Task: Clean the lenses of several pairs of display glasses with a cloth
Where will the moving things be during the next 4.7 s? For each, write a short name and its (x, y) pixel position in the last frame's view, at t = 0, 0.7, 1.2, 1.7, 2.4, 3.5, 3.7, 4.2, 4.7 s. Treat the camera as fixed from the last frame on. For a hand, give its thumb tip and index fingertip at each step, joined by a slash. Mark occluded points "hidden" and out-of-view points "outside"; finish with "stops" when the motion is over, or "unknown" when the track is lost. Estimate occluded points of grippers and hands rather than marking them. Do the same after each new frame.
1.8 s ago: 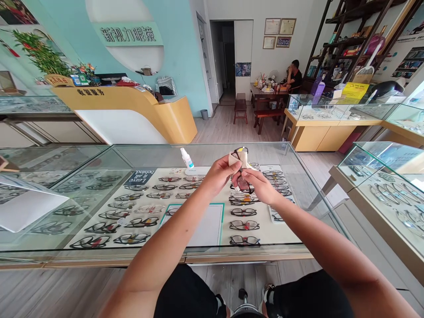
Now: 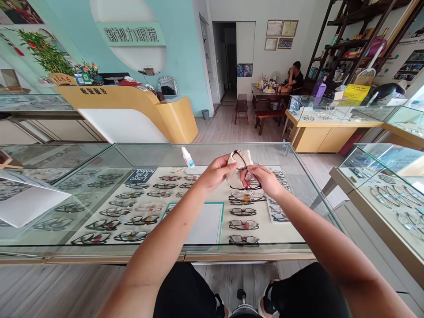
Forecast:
beige cleaning cloth: (240, 161) (236, 169) (238, 167) (239, 166) (235, 170) (238, 168) (238, 168) (237, 168) (234, 172)

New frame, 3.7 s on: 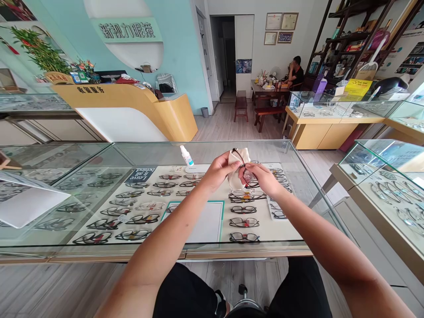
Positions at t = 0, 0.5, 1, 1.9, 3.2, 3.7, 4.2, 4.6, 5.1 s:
dark red-framed glasses with yellow tag: (244, 169) (243, 169) (242, 169) (243, 169) (252, 155) (246, 159) stops
beige cleaning cloth: (237, 167) (237, 167) (234, 171) (236, 171) (245, 180) stops
left hand: (242, 162)/(241, 159) (245, 165)/(242, 163) (239, 157)/(237, 163) (243, 162)/(239, 164) (245, 162)/(245, 173) (246, 164)/(250, 169) (250, 170)/(248, 175) (253, 179)/(248, 177) (255, 175)/(252, 174)
right hand: (243, 164)/(241, 179) (242, 167)/(241, 181) (240, 168)/(240, 184) (241, 168)/(241, 184) (254, 154)/(241, 164) (249, 159)/(237, 168) (249, 158)/(241, 169) (249, 158)/(238, 167) (251, 155)/(237, 163)

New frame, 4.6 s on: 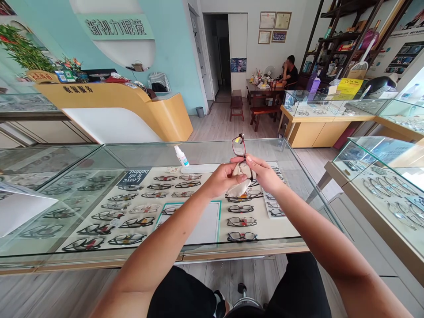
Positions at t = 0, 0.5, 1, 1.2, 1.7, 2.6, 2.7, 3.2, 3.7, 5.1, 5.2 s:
dark red-framed glasses with yellow tag: (242, 158) (243, 157) (243, 157) (243, 157) (243, 158) (244, 158) (245, 158) (245, 158) (244, 159) (252, 150) (257, 147)
beige cleaning cloth: (239, 182) (240, 182) (240, 181) (238, 182) (239, 182) (241, 181) (241, 182) (239, 179) (239, 181) (232, 176) (226, 168)
left hand: (249, 178)/(244, 177) (250, 174)/(248, 173) (251, 176)/(249, 167) (251, 175)/(249, 162) (250, 169)/(245, 175) (243, 164)/(238, 178) (244, 165)/(242, 175) (251, 173)/(251, 171) (240, 162)/(244, 174) (230, 154)/(235, 165) (220, 148)/(228, 158)
right hand: (245, 157)/(234, 166) (246, 155)/(233, 163) (244, 156)/(232, 164) (245, 156)/(232, 164) (243, 157)/(230, 167) (243, 156)/(231, 166) (244, 155)/(234, 165) (245, 154)/(232, 162) (243, 156)/(229, 164) (253, 148)/(246, 164) (258, 144)/(248, 154)

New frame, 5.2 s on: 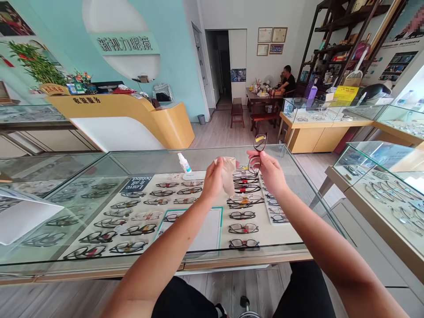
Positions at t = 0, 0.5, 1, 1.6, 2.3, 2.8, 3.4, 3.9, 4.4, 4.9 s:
dark red-framed glasses with yellow tag: (258, 153) (256, 154) (252, 157) (243, 171) (241, 171) (233, 161) (232, 135) (244, 101) (243, 107) (246, 106)
beige cleaning cloth: (228, 174) hidden hidden (184, 185) stops
left hand: (222, 154)/(230, 164) (206, 160)/(208, 161) (220, 161)/(211, 151) (240, 172)/(232, 153) (241, 174)/(231, 158) (228, 162)/(214, 151) (226, 139)/(205, 124) (233, 116)/(206, 86) (232, 115)/(205, 91) (234, 117)/(209, 96)
right hand: (259, 151)/(249, 160) (259, 151)/(251, 162) (254, 161)/(248, 171) (246, 172)/(245, 182) (247, 172)/(244, 184) (239, 170)/(248, 155) (247, 142)/(253, 127) (267, 115)/(273, 82) (265, 115)/(273, 99) (264, 115)/(273, 94)

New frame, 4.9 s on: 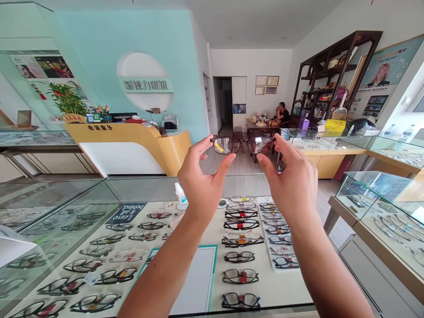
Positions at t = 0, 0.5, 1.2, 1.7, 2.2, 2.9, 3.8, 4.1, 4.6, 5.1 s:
dark red-framed glasses with yellow tag: (244, 145) (245, 146) (245, 146) (244, 146) (244, 147) (237, 142) (238, 146) (238, 145) (238, 145) (233, 144)
left hand: (234, 155)/(212, 137) (236, 155)/(214, 139) (236, 156)/(215, 140) (237, 156)/(215, 140) (236, 156)/(215, 139) (227, 153)/(209, 136) (230, 156)/(206, 140) (230, 155)/(206, 138) (232, 154)/(210, 138) (227, 153)/(200, 136)
right hand: (262, 153)/(269, 134) (261, 153)/(269, 134) (261, 153)/(269, 134) (261, 154)/(268, 136) (259, 155)/(266, 138) (249, 152)/(260, 130) (251, 154)/(258, 137) (250, 153)/(259, 137) (251, 153)/(262, 136) (265, 144)/(259, 136)

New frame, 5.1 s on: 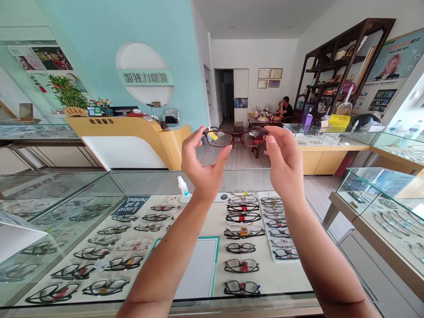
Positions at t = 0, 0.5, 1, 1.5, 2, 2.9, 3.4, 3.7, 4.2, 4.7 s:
dark red-framed glasses with yellow tag: (237, 138) (245, 141) (247, 144) (247, 144) (243, 142) (243, 147) (246, 154) (247, 150) (243, 150) (251, 157)
left hand: (230, 147)/(203, 129) (237, 151)/(215, 134) (240, 154)/(212, 139) (241, 154)/(214, 137) (240, 151)/(213, 132) (243, 151)/(219, 129) (251, 159)/(232, 129) (246, 152)/(227, 134) (250, 150)/(242, 159) (238, 169)/(238, 170)
right hand: (269, 137)/(263, 129) (283, 136)/(273, 132) (281, 132)/(271, 137) (280, 133)/(270, 138) (280, 135)/(271, 138) (260, 143)/(252, 146) (248, 153)/(248, 160) (247, 150)/(250, 157) (245, 159)/(238, 157) (260, 147)/(256, 148)

